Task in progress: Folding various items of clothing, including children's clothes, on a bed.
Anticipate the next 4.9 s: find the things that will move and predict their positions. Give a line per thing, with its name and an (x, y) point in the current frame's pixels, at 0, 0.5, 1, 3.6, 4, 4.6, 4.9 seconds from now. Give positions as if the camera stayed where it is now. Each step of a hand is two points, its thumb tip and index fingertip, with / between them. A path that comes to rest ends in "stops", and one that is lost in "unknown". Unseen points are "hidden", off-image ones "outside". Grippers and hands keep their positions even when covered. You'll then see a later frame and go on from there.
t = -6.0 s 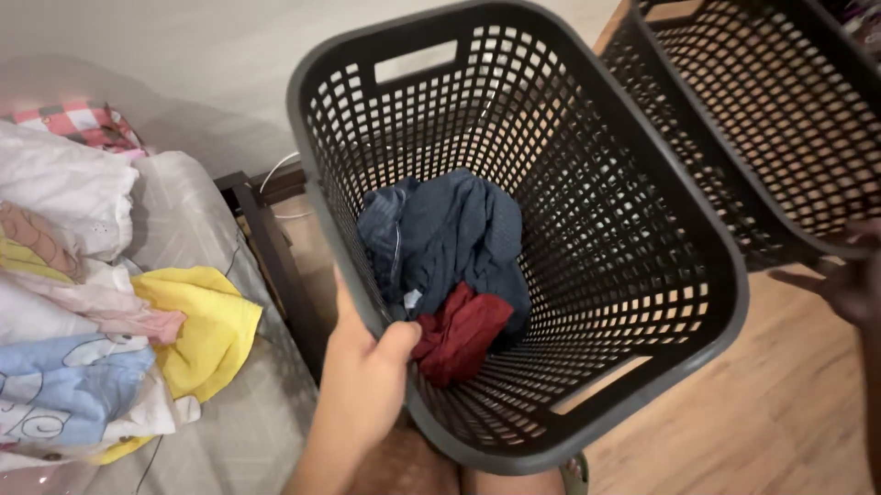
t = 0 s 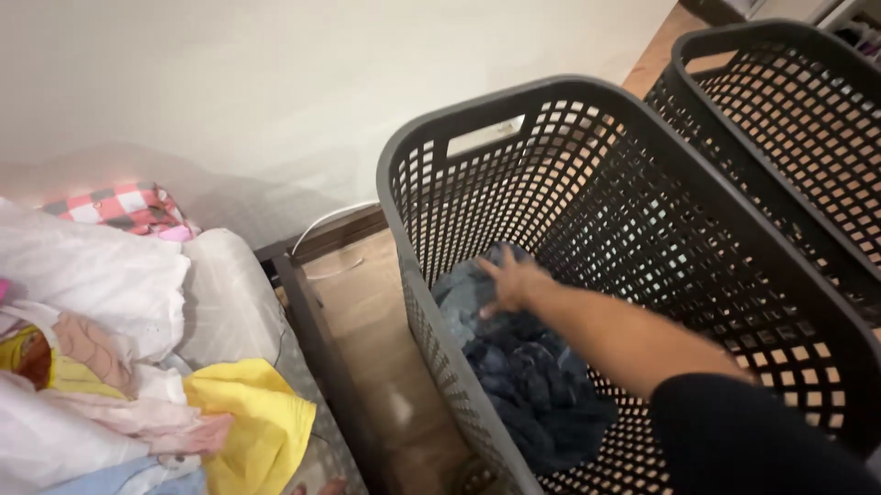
dark blue clothes: (516, 357) (511, 366) (543, 428) hidden hidden hidden hidden
light blue cartoon-print pants: (131, 480) (131, 480) (131, 480) (131, 480) (131, 480) outside outside
right hand: (478, 320)/(480, 271) (481, 357)/(470, 333) (632, 336)/(607, 293) unknown

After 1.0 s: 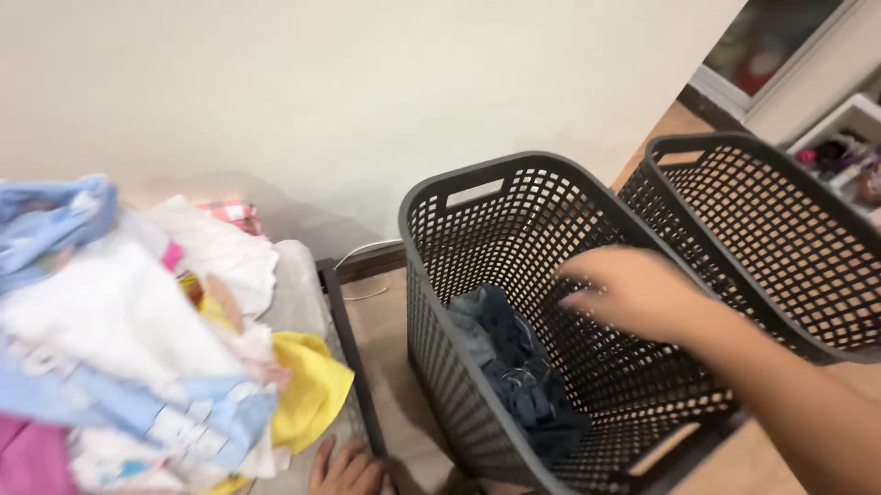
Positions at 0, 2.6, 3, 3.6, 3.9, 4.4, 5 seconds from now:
light blue cartoon-print pants: (96, 330) (96, 330) (96, 330) (124, 328) (70, 337) outside outside
left hand: (392, 468)/(388, 466) outside outside (140, 267)/(109, 236) outside unknown

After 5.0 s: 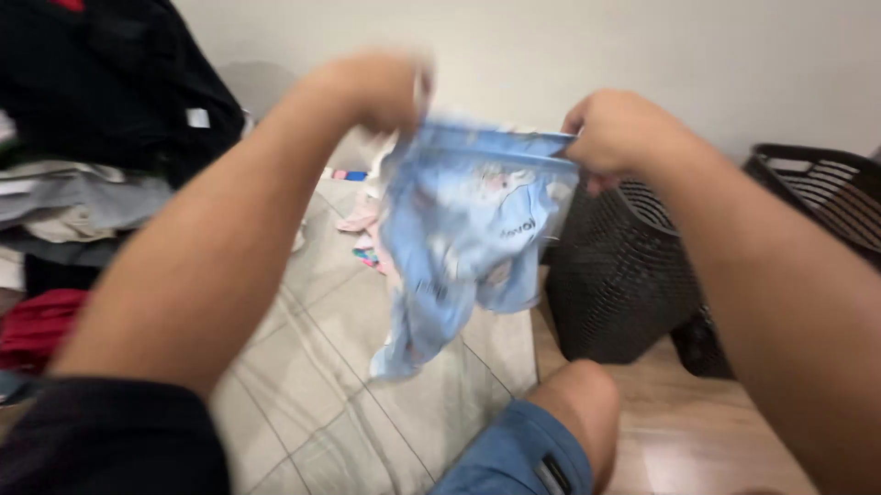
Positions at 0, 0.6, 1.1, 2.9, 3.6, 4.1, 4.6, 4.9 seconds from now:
light blue cartoon-print pants: (461, 227) (462, 211) (447, 190) (303, 206) (338, 361) (338, 329) (407, 335) (396, 356)
left hand: (397, 102)/(408, 81) (386, 131)/(384, 128) (359, 87)/(362, 84) (204, 92)/(213, 99) (313, 428)/(321, 429) (372, 414)/(376, 372) (351, 298)/(356, 302) (372, 355)/(358, 337)
right hand: (565, 155)/(566, 157) (569, 133)/(546, 149) (549, 110)/(551, 125) (363, 96)/(360, 92) (417, 396)/(411, 392) (451, 385)/(443, 381) (473, 314)/(446, 327) (470, 312)/(444, 331)

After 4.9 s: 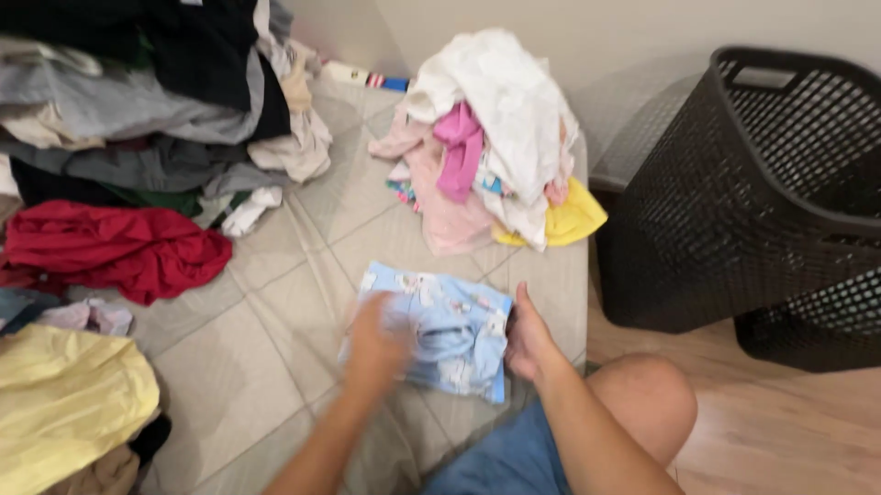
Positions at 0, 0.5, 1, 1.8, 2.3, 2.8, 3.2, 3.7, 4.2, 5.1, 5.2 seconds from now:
light blue cartoon-print pants: (438, 330) (398, 315) (402, 327) (292, 339) stops
small white T-shirt: (507, 103) (507, 103) (507, 103) (509, 100) (627, 180) (597, 287) (548, 200) (470, 257) (447, 396) (422, 321) (401, 330)
left hand: (407, 319)/(393, 296) (380, 333)/(376, 328) (391, 330)/(384, 318) (513, 191)/(508, 194) outside (382, 85)/(394, 94) (333, 93)/(360, 91) (288, 78)/(306, 65) (345, 447)/(359, 444) (517, 400)/(505, 308) (476, 357)/(478, 307)
right hand: (524, 282)/(487, 296) (420, 357)/(421, 325) (438, 355)/(430, 333) (489, 335)/(488, 323) (613, 76)/(637, 46) (747, 186)/(720, 184) (725, 138)/(718, 135) (683, 134)/(654, 126) (550, 448)/(543, 457) (517, 307)/(516, 308) (481, 303)/(488, 289)

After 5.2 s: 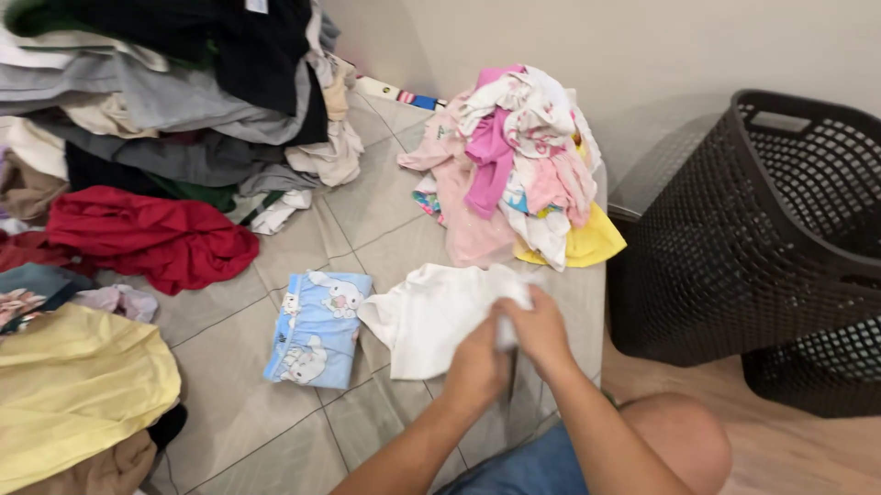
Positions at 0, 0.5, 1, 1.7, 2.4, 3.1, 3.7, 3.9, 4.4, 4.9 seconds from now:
small white T-shirt: (440, 316) (411, 310) (431, 328) (312, 325) (338, 312) stops
white shorts with pink print: (527, 107) (527, 107) (527, 107) (527, 107) (538, 98) (667, 272) (676, 163) (646, 242) (720, 216) (708, 174)
left hand: (495, 356)/(500, 309) (413, 350)/(377, 327) (392, 338)/(362, 323) (298, 296)/(233, 277) (511, 140)/(519, 136) (589, 174)/(567, 178) (533, 166)/(507, 168) (542, 163)/(537, 169) (574, 146)/(591, 124) (545, 161)/(510, 139)
right hand: (503, 305)/(509, 294) (436, 338)/(462, 332) (462, 345)/(450, 328) (479, 359)/(479, 354) (532, 319)/(533, 318) (713, 219)/(687, 231) (726, 206)/(723, 233) (697, 235)/(713, 241) (816, 136)/(843, 126) (714, 171)/(740, 171)

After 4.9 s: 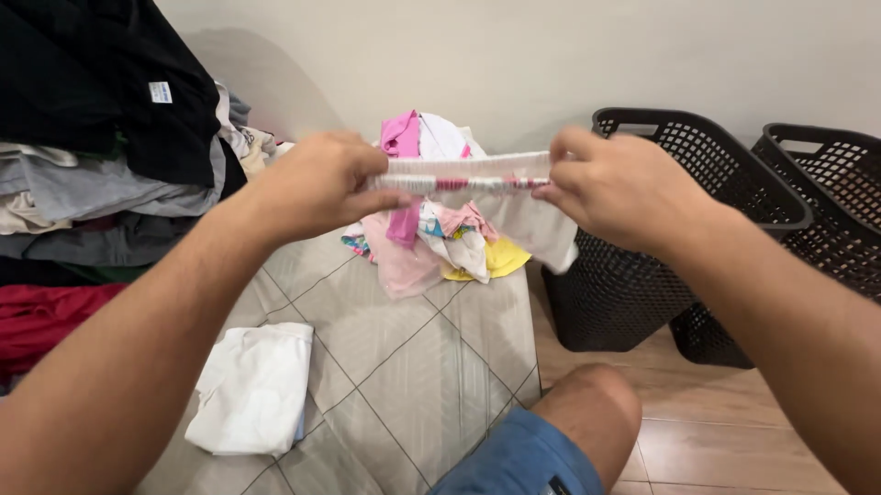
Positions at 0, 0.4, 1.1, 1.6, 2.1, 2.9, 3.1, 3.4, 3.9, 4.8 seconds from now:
white shorts with pink print: (489, 199) (453, 294) (393, 310) (407, 341) (264, 361) (246, 358) stops
pink and white long-sleeved top: (413, 151) (413, 151) (413, 151) (413, 151) (413, 151) (413, 151) (413, 151) (413, 151) (425, 127) (482, 275)
left hand: (403, 203)/(372, 189) (431, 229)/(420, 231) (433, 351)/(436, 343) (411, 341)/(391, 311) (266, 351)/(197, 334) (585, 340)/(596, 330) (389, 345)/(367, 328) (569, 343)/(575, 342) (382, 140)/(384, 139) (459, 231)/(447, 159)
right hand: (543, 189)/(568, 185) (482, 227)/(508, 234) (496, 350)/(494, 354) (490, 355)/(487, 358) (486, 372)/(485, 373) (584, 345)/(583, 341) (588, 351)/(587, 344) (546, 341)/(546, 333) (508, 340)/(506, 340) (518, 255)/(513, 252)

